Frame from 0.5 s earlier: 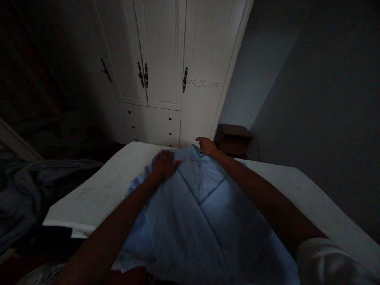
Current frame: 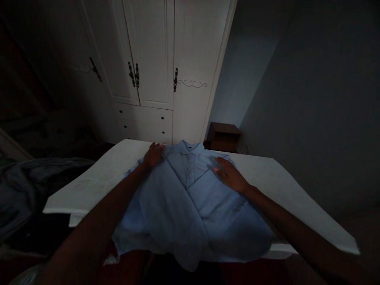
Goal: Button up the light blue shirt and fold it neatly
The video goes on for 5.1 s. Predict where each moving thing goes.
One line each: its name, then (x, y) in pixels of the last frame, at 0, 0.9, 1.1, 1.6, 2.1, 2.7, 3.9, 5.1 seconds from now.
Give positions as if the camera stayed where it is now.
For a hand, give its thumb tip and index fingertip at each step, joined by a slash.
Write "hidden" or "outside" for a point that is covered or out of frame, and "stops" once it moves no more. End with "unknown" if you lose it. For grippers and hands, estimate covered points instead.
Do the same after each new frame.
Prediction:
light blue shirt: (188, 201) (188, 201) (188, 201) (186, 204) (186, 213) (182, 209) (189, 231) (189, 238)
right hand: (214, 170)/(213, 160) (271, 266)/(264, 256) (251, 270)/(253, 252) (260, 281)/(258, 283) outside outside outside outside

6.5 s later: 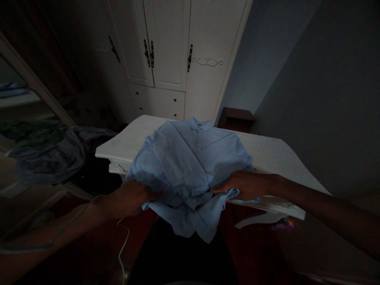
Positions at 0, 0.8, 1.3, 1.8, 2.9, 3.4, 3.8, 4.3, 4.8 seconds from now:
light blue shirt: (191, 174) (192, 169) (193, 175) (195, 162) (194, 155) (194, 157) (193, 158) (192, 155) (193, 153)
left hand: (143, 201)/(161, 195) (146, 182)/(154, 177) (138, 195)/(151, 190) (141, 167)/(148, 168) (171, 119)/(170, 116) (170, 119)/(166, 120) (179, 129)/(177, 125) (175, 121)/(174, 123) (173, 118)/(174, 119)
right hand: (228, 200)/(213, 198) (225, 173)/(220, 174) (237, 183)/(234, 185) (238, 160)/(229, 161) (228, 123)/(230, 123) (226, 127)/(226, 129) (222, 138)/(217, 128) (218, 139)/(220, 135) (219, 129)/(222, 132)

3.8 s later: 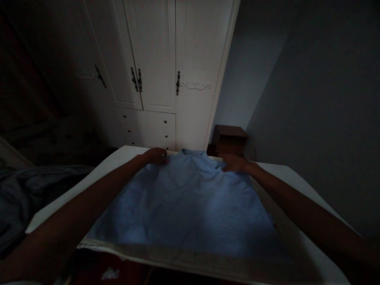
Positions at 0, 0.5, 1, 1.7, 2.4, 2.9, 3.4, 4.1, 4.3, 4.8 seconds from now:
light blue shirt: (187, 203) (185, 200) (186, 197) (190, 195) (190, 193) (190, 191) (186, 187) (186, 195) stops
left hand: (168, 164)/(166, 157) (162, 156)/(161, 156) (160, 151)/(161, 152) (168, 148)/(166, 148) (149, 163)/(144, 165) (145, 166)/(138, 173) unknown
right hand: (221, 172)/(214, 159) (217, 174)/(219, 168) (216, 161)/(220, 164) (219, 161)/(223, 164) (231, 162)/(232, 160) unknown

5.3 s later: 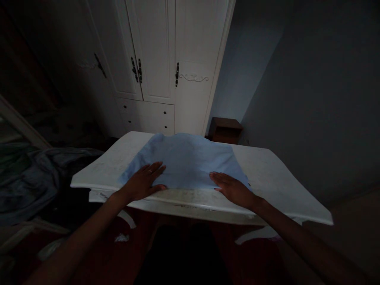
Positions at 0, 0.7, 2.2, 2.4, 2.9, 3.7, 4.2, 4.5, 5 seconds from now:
left hand: (164, 187)/(165, 167) (170, 152)/(169, 147) (165, 133)/(164, 134) (189, 147)/(188, 143) (166, 149)/(167, 146) (169, 177)/(166, 165) (133, 180)/(121, 168) (118, 189)/(123, 183) (140, 175)/(137, 175)
right hand: (215, 189)/(207, 176) (212, 166)/(207, 162) (210, 145)/(216, 138) (191, 147)/(194, 141) (215, 162)/(216, 156) (202, 188)/(199, 175) (222, 198)/(216, 182) (197, 179)/(198, 160) (155, 170)/(154, 156)

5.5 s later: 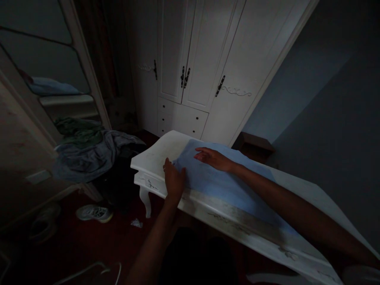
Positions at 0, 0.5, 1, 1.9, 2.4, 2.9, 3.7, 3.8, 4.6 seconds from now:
light blue shirt: (226, 178) (229, 180) (227, 177) (255, 175) (265, 184) (277, 187) stops
left hand: (183, 169)/(170, 157) (197, 169)/(197, 159) (207, 176)/(208, 160) (293, 203)/(288, 185) (307, 224)/(301, 204) (305, 227)/(298, 205) (318, 251)/(318, 236) (298, 232)/(305, 223) (229, 197)/(254, 190)
right hand: (197, 158)/(193, 151) (193, 142)/(196, 144) (197, 149)/(199, 141) (257, 155)/(257, 153) (268, 169)/(271, 168) unknown

